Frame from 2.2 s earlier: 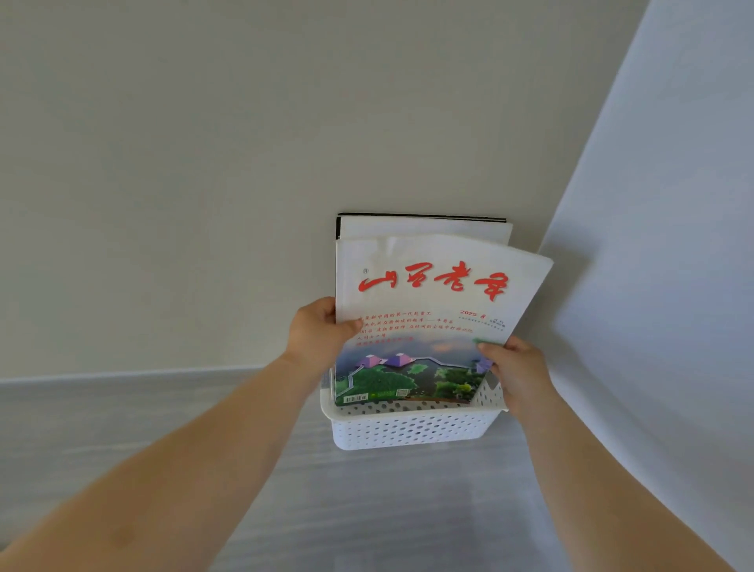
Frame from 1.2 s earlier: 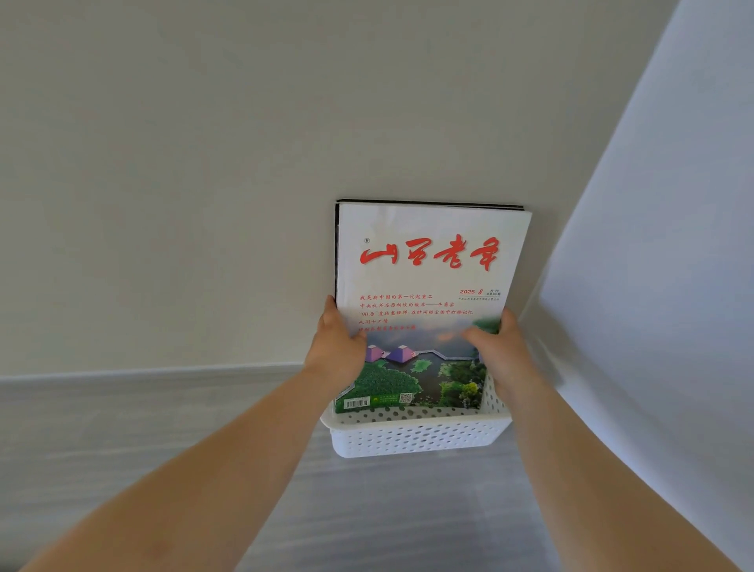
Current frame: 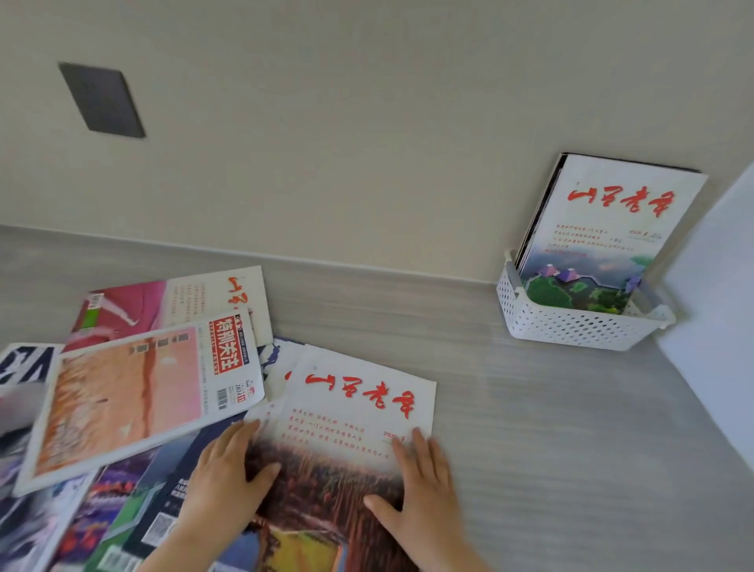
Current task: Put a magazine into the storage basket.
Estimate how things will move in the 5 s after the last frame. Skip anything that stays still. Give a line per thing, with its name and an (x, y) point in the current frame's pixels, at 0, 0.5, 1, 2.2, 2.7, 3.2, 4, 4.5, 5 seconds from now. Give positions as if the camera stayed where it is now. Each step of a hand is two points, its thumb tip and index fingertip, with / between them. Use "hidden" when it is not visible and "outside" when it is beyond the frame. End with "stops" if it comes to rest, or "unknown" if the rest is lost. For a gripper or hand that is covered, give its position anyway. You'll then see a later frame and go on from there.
white magazine with autumn forest cover: (336, 472) (330, 469) (366, 438) (652, 213) (645, 208) (606, 249) (600, 241) stops
white magazine with autumn forest cover: (278, 383) (278, 383) (278, 383) (278, 383) (278, 383) (278, 383) (278, 383) (278, 383) (311, 468)
left hand: (277, 452)/(253, 410) (282, 418)/(274, 404) (321, 380)/(336, 363) (582, 197)/(588, 192) (583, 193)/(589, 186) (542, 238)/(543, 236) (504, 257)/(519, 255) (273, 441)/(285, 427) (254, 453)/(238, 423)
right hand: (362, 488)/(390, 422) (363, 490)/(389, 425) (436, 439)/(460, 416) (701, 233)/(695, 222) (700, 229)/(695, 219) (657, 261)/(651, 253) (653, 275)/(656, 255) (421, 412)/(419, 378) (338, 524)/(364, 464)

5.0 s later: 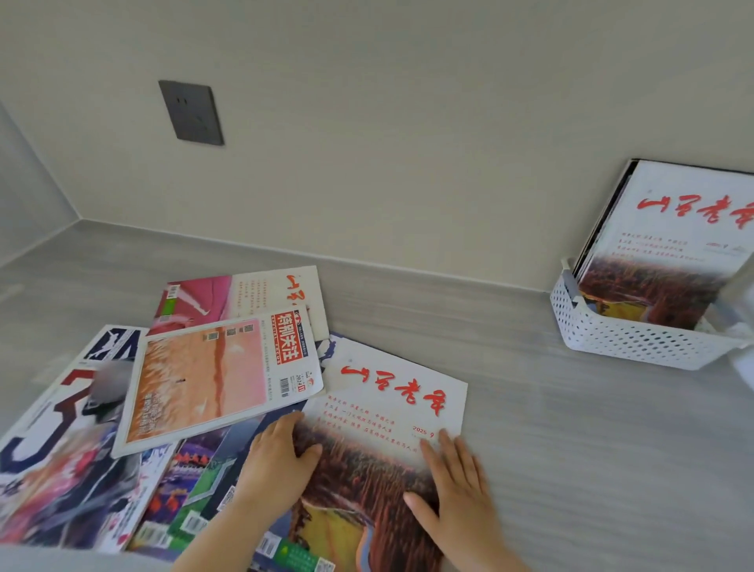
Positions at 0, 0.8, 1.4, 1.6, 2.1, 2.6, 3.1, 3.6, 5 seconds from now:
white magazine with autumn forest cover: (365, 460) (421, 422) (645, 268) (710, 215) (691, 231) (667, 260) (652, 262) (652, 261) (667, 249)
left hand: (315, 440)/(299, 410) (361, 389)/(369, 380) (559, 266)/(571, 260) (620, 218)/(633, 209) (620, 243)/(625, 236) (607, 261)/(609, 261) (602, 252)/(593, 216) (603, 249)/(590, 215) (265, 454)/(259, 422)
right hand: (394, 515)/(416, 461) (494, 440)/(495, 414) (727, 301)/(724, 283) outside outside (732, 281)/(726, 275) (732, 272)/(753, 257) (699, 283)/(704, 259) (379, 457)/(395, 412)

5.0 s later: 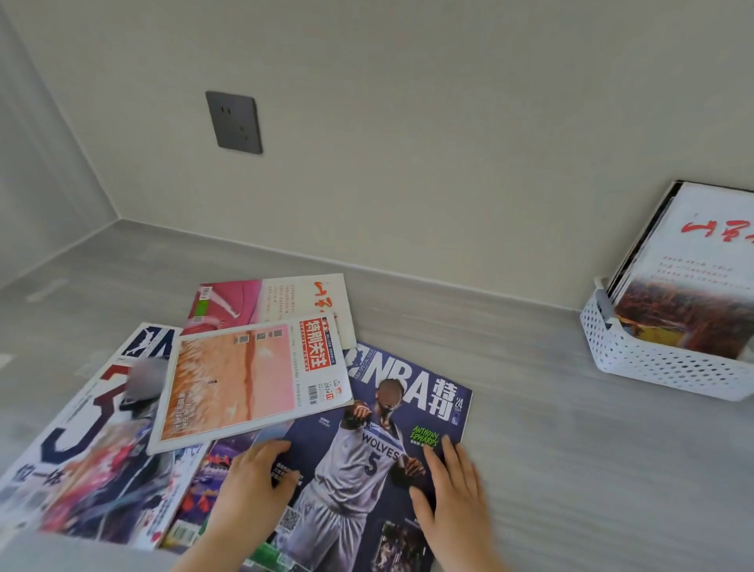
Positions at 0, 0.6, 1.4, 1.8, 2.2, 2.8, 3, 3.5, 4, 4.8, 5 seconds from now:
dark blue NBA magazine: (359, 472) (367, 470) (431, 454) (528, 389) (678, 253) (698, 266) (692, 274) (675, 285) (681, 294) (703, 283) (703, 283)
left hand: (294, 461)/(288, 429) (302, 434)/(295, 428) (401, 424)/(426, 401) (521, 356)/(553, 334) (647, 249)/(667, 238) (664, 265)/(660, 259) (666, 266)/(660, 261) (646, 277)/(638, 274) (635, 286)/(620, 281) (617, 298)/(631, 303) (530, 352)/(554, 357)
right hand: (407, 472)/(422, 427) (410, 477)/(425, 431) (537, 456)/(540, 439) (671, 413)/(653, 396) outside outside outside outside outside outside (708, 335)/(700, 314)

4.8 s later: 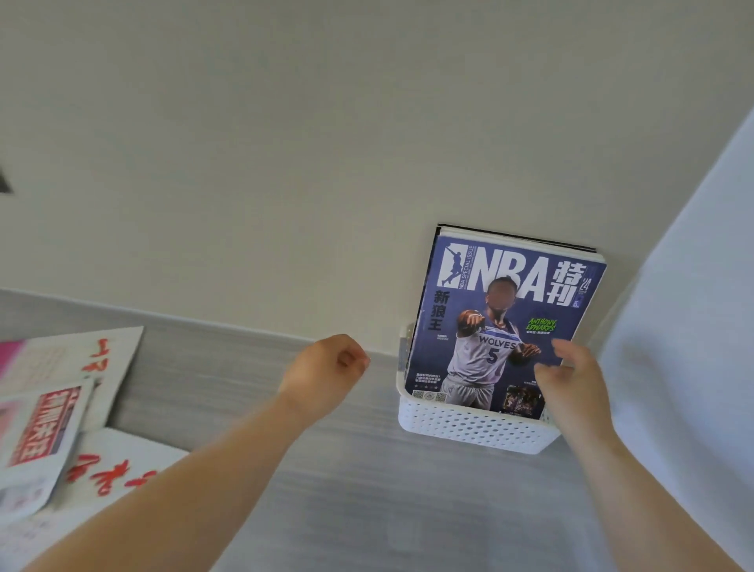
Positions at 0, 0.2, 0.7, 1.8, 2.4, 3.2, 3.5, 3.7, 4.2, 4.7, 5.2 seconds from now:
pink-orange Special Focus magazine: (29, 448) (29, 448) (29, 448) (8, 493) outside (322, 358) (466, 296) (504, 283) (488, 338) (478, 340) (485, 336)
left hand: (364, 357)/(366, 364) (229, 438)/(224, 452) outside outside outside (208, 335)/(205, 320) (370, 293)/(381, 274) (425, 277)/(426, 267) (430, 322)/(434, 321) (426, 323)/(415, 324) (379, 338)/(384, 342)
right hand: (537, 359)/(546, 334) (451, 396)/(450, 370) (109, 565)/(132, 517) outside/(63, 563) outside/(85, 503) (370, 409)/(359, 406) (530, 328)/(527, 321) (572, 312)/(571, 301) (542, 363)/(536, 353) (535, 370)/(536, 356) (531, 383)/(520, 368)

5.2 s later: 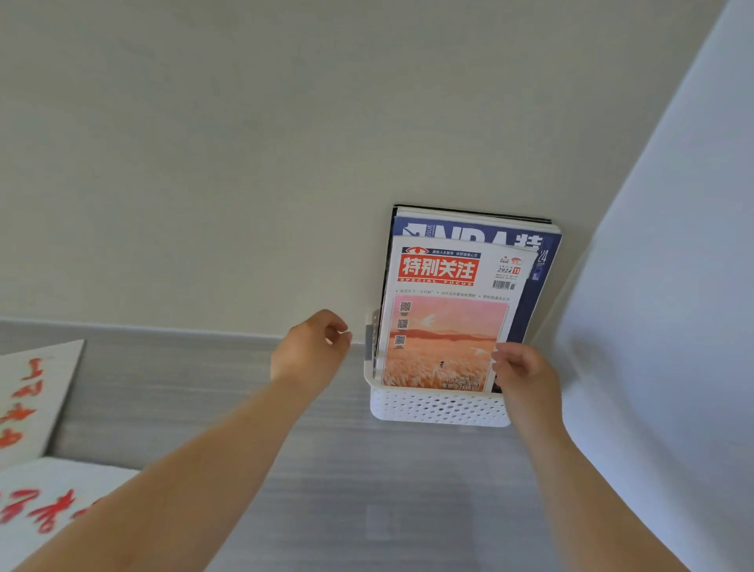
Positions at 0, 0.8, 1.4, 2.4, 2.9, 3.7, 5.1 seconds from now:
white magazine with green lake cover: (47, 507) (47, 507) outside (215, 453) (447, 241) (494, 281) (456, 303)
left hand: (344, 328)/(349, 331) outside outside (83, 452)/(83, 419) (324, 262)/(328, 245) (407, 289)/(407, 283) (311, 359)/(307, 365)
right hand: (499, 358)/(487, 344) outside/(79, 550) outside/(56, 554) (303, 459)/(288, 451) (529, 272)/(531, 239) (559, 308)/(559, 287) (504, 370)/(490, 357)

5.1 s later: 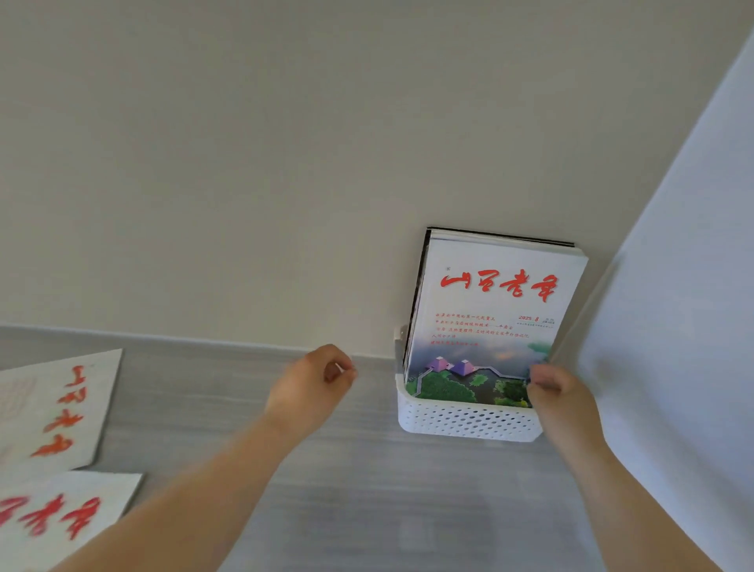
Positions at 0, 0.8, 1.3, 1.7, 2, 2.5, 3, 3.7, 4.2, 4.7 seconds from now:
magazine with red flags on purple cover: (59, 519) (59, 519) outside outside outside (278, 462) (438, 288) (487, 311) (467, 338) (463, 336)
left hand: (352, 371)/(352, 377) outside outside outside outside (45, 481)/(42, 457) (311, 303)/(320, 286) (435, 298)/(436, 287) (425, 326)/(427, 322) (423, 318)/(406, 321)
right hand: (533, 385)/(519, 373) outside outside outside outside/(144, 569) (268, 545)/(257, 538) (521, 334)/(520, 329) (576, 327)/(574, 317) (550, 357)/(545, 349) (556, 363)/(552, 349)

